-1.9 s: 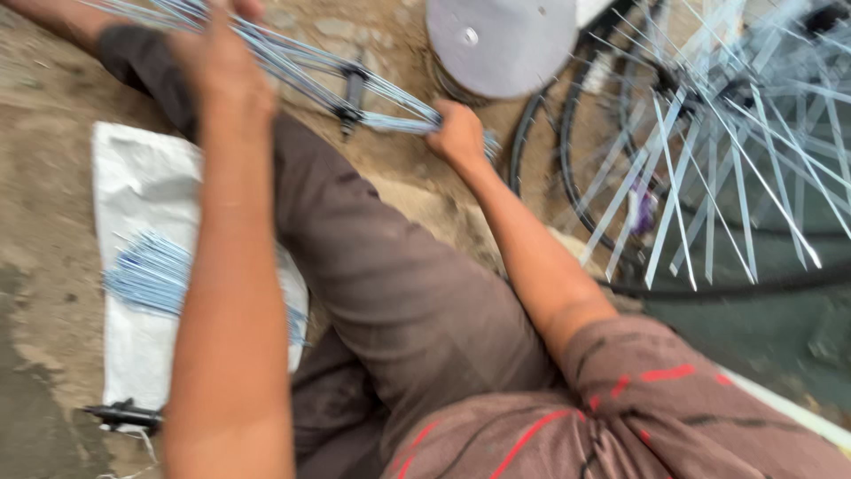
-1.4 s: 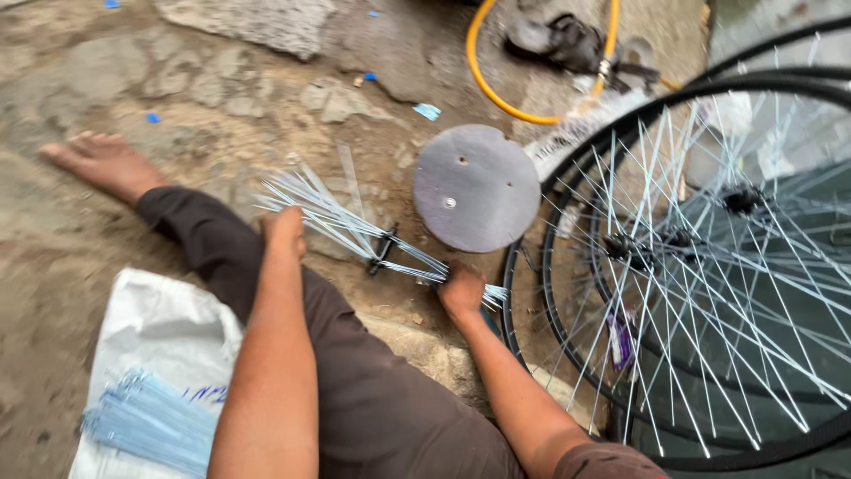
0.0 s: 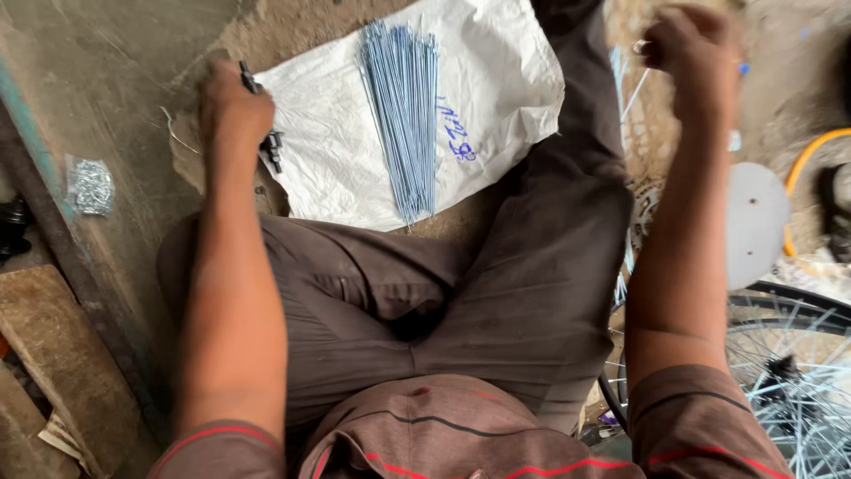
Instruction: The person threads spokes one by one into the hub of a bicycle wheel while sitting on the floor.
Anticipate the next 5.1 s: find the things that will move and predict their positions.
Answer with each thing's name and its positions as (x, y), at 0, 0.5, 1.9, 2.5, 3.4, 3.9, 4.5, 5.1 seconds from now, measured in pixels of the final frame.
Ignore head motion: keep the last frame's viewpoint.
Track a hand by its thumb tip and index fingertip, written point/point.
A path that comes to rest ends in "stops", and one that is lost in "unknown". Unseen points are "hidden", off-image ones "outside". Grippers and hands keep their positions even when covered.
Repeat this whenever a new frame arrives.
black bicycle hub: (263, 120) (311, 75) (354, 67) (365, 76) (356, 88) (364, 91) (360, 91) (370, 108)
small bunch of steel spokes: hidden hidden (410, 46) (403, 56) (383, 64) (370, 69) (366, 63) (392, 84)
left hand: (257, 86)/(235, 66) (315, 71)/(286, 38) (336, 84)/(332, 64) (354, 96)/(352, 57) (339, 110)/(341, 51) (346, 110)/(352, 58) (339, 116)/(349, 55) (344, 131)/(356, 79)
right hand: (663, 18)/(657, 19) (431, 130)/(457, 127) (535, 3)/(552, 15) (494, 15)/(497, 29) unknown

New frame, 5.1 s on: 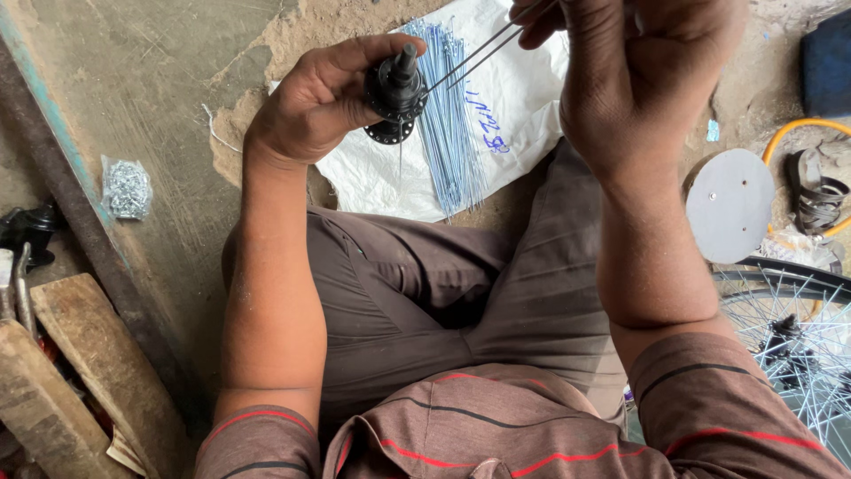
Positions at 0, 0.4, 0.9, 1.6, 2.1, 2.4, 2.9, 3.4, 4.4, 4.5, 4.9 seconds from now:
black bicycle hub: (395, 93) (395, 96) (396, 98) (399, 112) (394, 94) (396, 73) (362, 43) (373, 60) (357, 84) (358, 85) (372, 91)
small bunch of steel spokes: (495, 47) (472, 24) (494, 48) (485, 52) hidden hidden hidden hidden hidden hidden hidden
small bunch of steel spokes: hidden hidden hidden hidden hidden hidden hidden hidden (534, 26) (520, 28) (417, 28)
left hand: (388, 112)/(404, 54) (390, 113)/(413, 53) (388, 102)/(409, 61) (391, 111)/(419, 67) (385, 97)/(401, 46) (422, 77)/(415, 33) (389, 13)/outside (385, 38)/outside (389, 64)/(400, 31) (393, 60)/(402, 30) (403, 59)/(416, 29)
right hand: outside (496, 45)/(477, 36) outside/(547, 7) outside (402, 171)/(417, 22) (369, 137)/(385, 61) (442, 120)/(462, 135) (508, 46)/(505, 47) outside outside (438, 61)/(451, 50)

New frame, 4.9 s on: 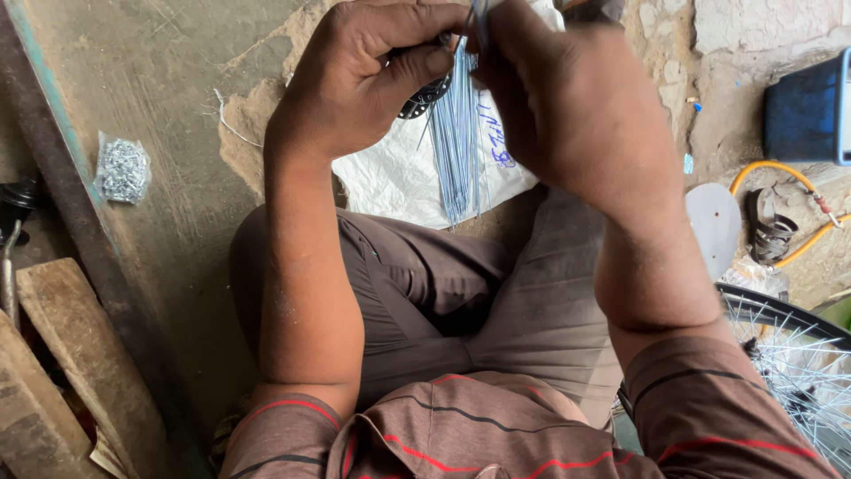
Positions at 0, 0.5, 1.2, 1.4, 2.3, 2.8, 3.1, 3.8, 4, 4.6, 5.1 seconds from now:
small bunch of steel spokes: (479, 27) (591, 36) (474, 15) (565, 77) (540, 46) (538, 60) (550, 28) (539, 31) (528, 32) (518, 34) (510, 36)
left hand: (461, 55)/(478, 27) (452, 42)/(469, 20) (464, 41)/(477, 34) (459, 26)/(478, 18) (460, 35)/(479, 22) (448, 22)/(478, 22) (446, 16)/(469, 28) (446, 20)/(469, 20) (448, 18)/(472, 24) (439, 15)/(466, 23) (436, 16)/(459, 43)
right hand: (492, 63)/(510, 54) outside (507, 58)/(502, 23) (537, 53)/(552, 25) outside (570, 47)/(552, 48) outside outside outside outside/(602, 1) outside

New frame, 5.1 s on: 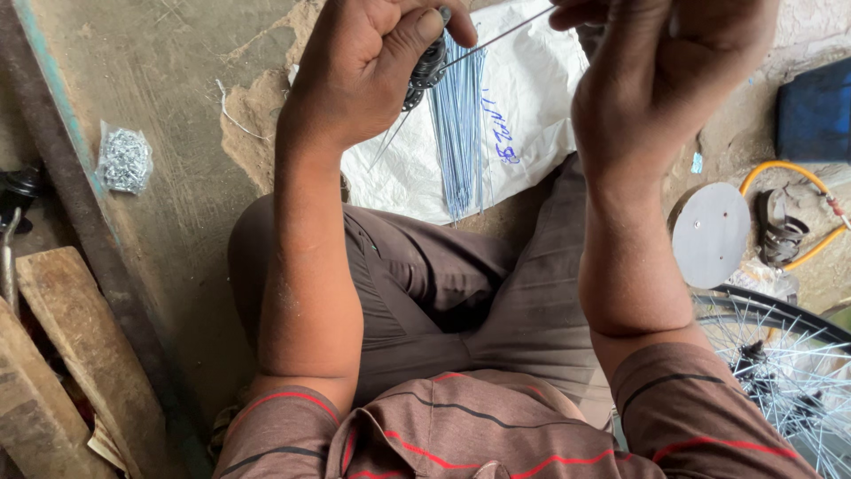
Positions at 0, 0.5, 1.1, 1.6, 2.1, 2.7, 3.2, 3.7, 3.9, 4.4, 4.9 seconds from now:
small bunch of steel spokes: hidden hidden hidden (557, 47) (575, 41) (530, 38) (527, 70) (575, 77) (595, 79) (591, 64) (630, 74)
left hand: (438, 10)/(461, 37) (445, 8)/(465, 27) (436, 3)/(459, 26) outside/(440, 29) (415, 15)/(448, 47) (435, 12)/(452, 44) (434, 28)/(456, 55) (443, 20)/(461, 47) (434, 25)/(455, 50) (446, 20)/(463, 46) (442, 24)/(452, 40)
right hand: outside (523, 17)/(512, 13) (467, 113)/(478, 117) (607, 15)/(598, 8) (678, 11)/outside (626, 0)/outside (587, 10)/(538, 6) (532, 67)/(552, 26) (598, 53)/(621, 39) (596, 33)/(622, 32) (629, 46)/(635, 51)

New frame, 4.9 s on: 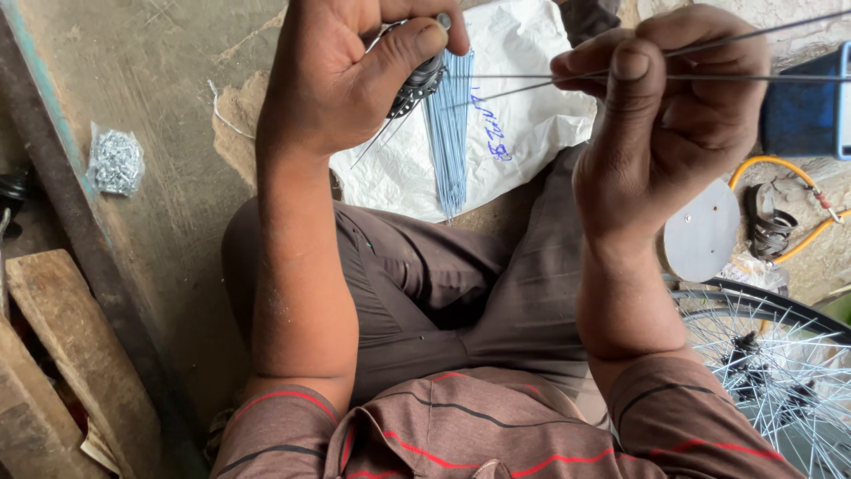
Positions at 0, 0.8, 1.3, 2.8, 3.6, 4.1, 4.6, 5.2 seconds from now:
black bicycle hub: (419, 77) (419, 78) (417, 79) (423, 78) (425, 83) (436, 77) (400, 42) (401, 48)
small bunch of steel spokes: (625, 75) (595, 68) (577, 55) (654, 69) (560, 59) hidden hidden hidden
small bunch of steel spokes: hidden hidden hidden hidden hidden hidden (477, 114) (612, 56)
left hand: (437, 24)/(448, 40) (440, 32)/(453, 34) (442, 37)/(453, 39) (441, 32)/(441, 41) (455, 33)/(451, 45) (446, 16)/(447, 29) outside outside/(377, 6)
right hand: (624, 46)/(630, 51) (596, 46)/(610, 47) (584, 30)/(605, 29) (612, 77)/(665, 47) (571, 52)/(609, 38) (474, 99)/(478, 100) (478, 107)/(479, 111) (609, 46)/(633, 34)

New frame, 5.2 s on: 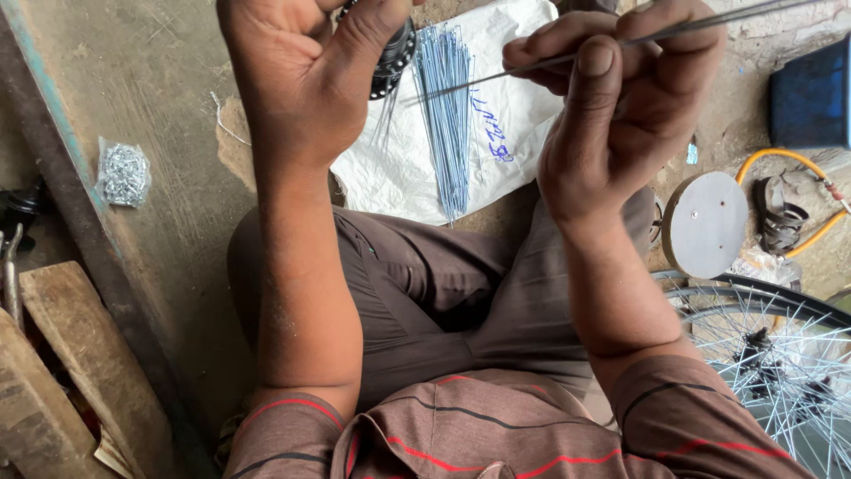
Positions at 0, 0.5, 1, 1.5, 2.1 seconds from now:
small bunch of steel spokes: (598, 53) (553, 43) (525, 68) (542, 59) (482, 43)
left hand: outside/(363, 12) outside/(362, 38) outside/(360, 28) (406, 4)/(366, 22) (404, 3)/(372, 34)
right hand: (595, 43)/(619, 30) (577, 24)/(601, 15) (525, 54)/(532, 61) (571, 39)/(595, 42) (544, 5)/outside

